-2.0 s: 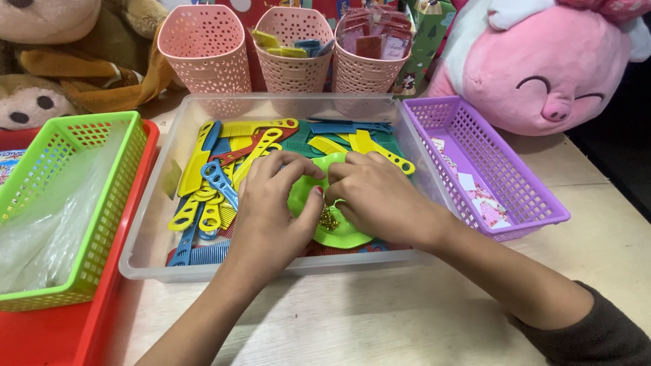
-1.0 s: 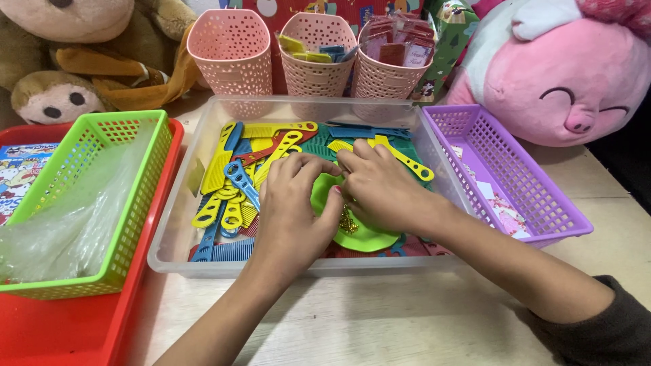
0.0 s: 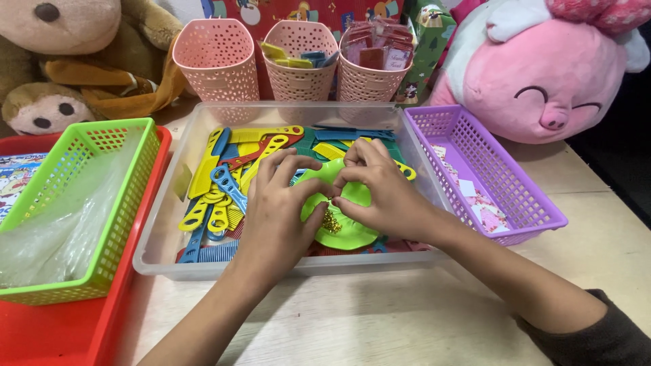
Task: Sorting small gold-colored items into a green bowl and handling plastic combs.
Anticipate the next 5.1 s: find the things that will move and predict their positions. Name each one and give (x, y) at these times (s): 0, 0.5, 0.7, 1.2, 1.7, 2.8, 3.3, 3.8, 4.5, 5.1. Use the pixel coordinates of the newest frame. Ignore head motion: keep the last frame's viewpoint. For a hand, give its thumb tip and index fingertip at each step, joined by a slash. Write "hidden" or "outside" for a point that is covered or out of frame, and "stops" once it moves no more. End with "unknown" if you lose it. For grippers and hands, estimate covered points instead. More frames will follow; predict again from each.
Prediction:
small gold safety pin: (332, 199) (342, 194) (344, 191) (350, 198) (348, 206) (346, 201) (346, 203) (341, 212) (346, 198) (350, 198)
left hand: (322, 205)/(329, 197) (340, 192)/(335, 190) (339, 189)/(337, 188) (345, 195)/(345, 193) (346, 205)/(340, 206) (343, 204)/(338, 200) (342, 201)/(339, 202) (340, 214)/(333, 219) (345, 200)/(336, 195) (344, 194)/(340, 203)
right hand: (336, 201)/(340, 197) (344, 191)/(344, 189) (343, 191)/(345, 193) (347, 196)/(351, 201) (347, 204)/(349, 207) (350, 192)/(348, 195) (347, 199)/(349, 206) (346, 211)/(346, 206) (349, 195)/(354, 198) (349, 194)/(353, 200)

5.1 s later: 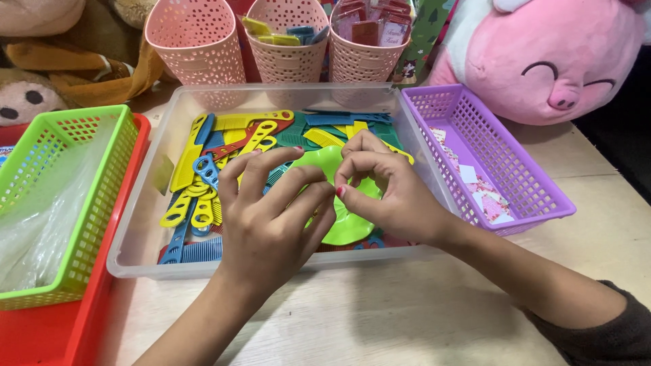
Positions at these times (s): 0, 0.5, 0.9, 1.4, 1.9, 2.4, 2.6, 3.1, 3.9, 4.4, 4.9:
small gold safety pin: (336, 190) (332, 199) (328, 201) (326, 192) (329, 198) (326, 194) (328, 198) (337, 187) (343, 176) (351, 177) (351, 183)
left hand: (328, 186)/(324, 196) (331, 195)/(323, 199) (325, 203)/(323, 206) (324, 192)/(322, 194) (324, 199)/(322, 200) (321, 209)/(317, 212) (320, 201)/(318, 202) (330, 192)/(329, 192) (334, 181)/(332, 182) (343, 181)/(341, 169) (341, 185)/(344, 186)
right hand: (335, 185)/(340, 192) (333, 194)/(339, 194) (332, 199)/(335, 195) (329, 191)/(329, 183) (334, 195)/(336, 190) (330, 205)/(333, 202) (334, 198)/(332, 193) (337, 177)/(335, 184) (346, 176)/(343, 174) (352, 172)/(354, 177) (350, 181)/(356, 188)

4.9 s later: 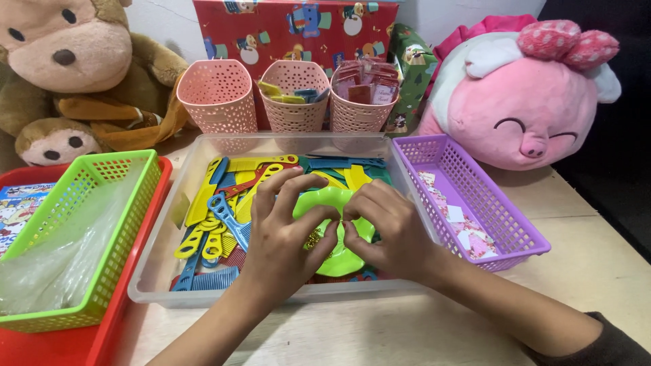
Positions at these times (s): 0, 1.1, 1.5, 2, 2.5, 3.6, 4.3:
left hand: (333, 220)/(336, 221) (334, 228)/(333, 207) (336, 228)/(342, 223) (333, 222)/(336, 224) (332, 225)/(336, 226) (335, 227)/(331, 224) (338, 226)/(336, 227)
right hand: (341, 217)/(346, 222) (349, 223)/(351, 225) (346, 228)/(351, 233) (342, 230)/(348, 232) (339, 231)/(347, 234) (338, 225)/(342, 226) (342, 225)/(348, 226)

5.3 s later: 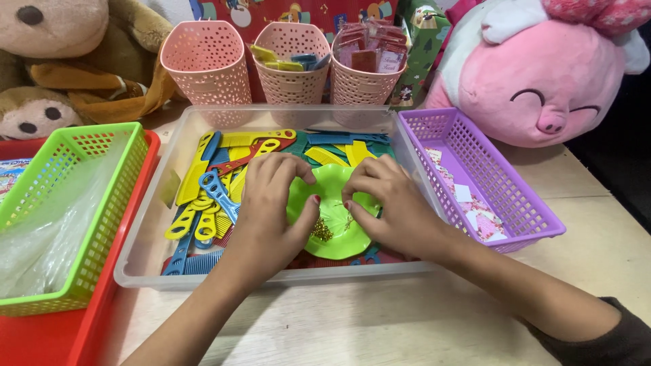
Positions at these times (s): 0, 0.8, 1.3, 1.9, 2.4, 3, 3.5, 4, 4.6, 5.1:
small gold safety pin: hidden hidden hidden hidden hidden (318, 198) (327, 198) (326, 211) (320, 207) (330, 203)
left hand: (314, 200)/(310, 185) (313, 193)/(308, 168) (277, 168)/(286, 154) (274, 170)/(287, 159) (274, 170)/(286, 161) (314, 197)/(314, 199) (327, 198)/(323, 197) (325, 211)/(318, 208) (321, 205)/(319, 203) (330, 205)/(327, 200)
right hand: (344, 201)/(343, 204) (354, 193)/(350, 191) (333, 206)/(330, 203) (324, 211)/(323, 214) (320, 214)/(326, 210) (322, 197)/(327, 201) (329, 195)/(332, 196) (328, 207)/(331, 206) (329, 209)/(319, 200) (335, 201)/(336, 196)

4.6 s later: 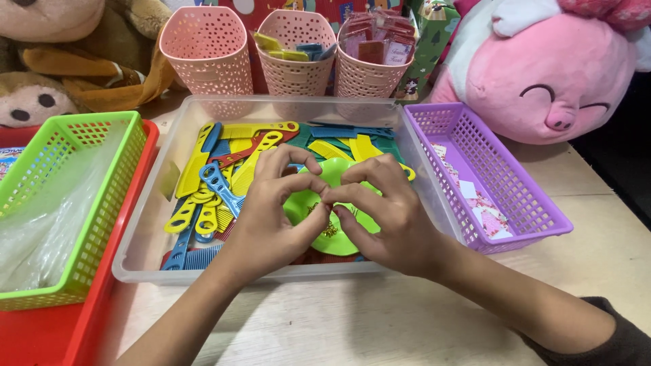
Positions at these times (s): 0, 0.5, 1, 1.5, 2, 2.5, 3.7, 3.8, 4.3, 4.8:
small gold safety pin: (329, 202) (339, 198) (337, 198) (340, 199) (342, 212) (345, 205) (341, 202) (340, 202) (339, 198) (338, 195)
left hand: (328, 201)/(327, 199) (339, 201)/(336, 196) (333, 196)/(329, 195) (335, 202)/(334, 191) (331, 207)/(336, 197) (337, 202)/(341, 196) (335, 203)/(334, 190) (334, 201)/(332, 200) (332, 202)/(330, 198) (329, 189)/(328, 195)
right hand: (337, 205)/(328, 195) (344, 196)/(345, 191) (343, 196)/(347, 189) (343, 196)/(344, 198) (345, 212)/(352, 223) (355, 196)/(356, 207) (349, 197)/(348, 197) stops

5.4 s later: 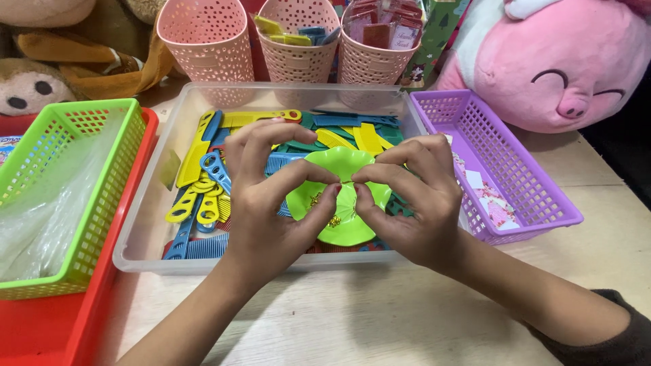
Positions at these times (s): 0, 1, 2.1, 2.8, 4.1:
small gold safety pin: (347, 182) (346, 189) (340, 191) (355, 203) hidden
left hand: (337, 179)/(330, 183) (336, 188)/(328, 189) (326, 180)/(315, 155) (318, 181)/(313, 155) (292, 181)/(298, 153)
right hand: (357, 177)/(359, 177) (343, 185)/(352, 182) (341, 192)/(342, 189) (366, 196)/(353, 200) (314, 207)/(319, 204)

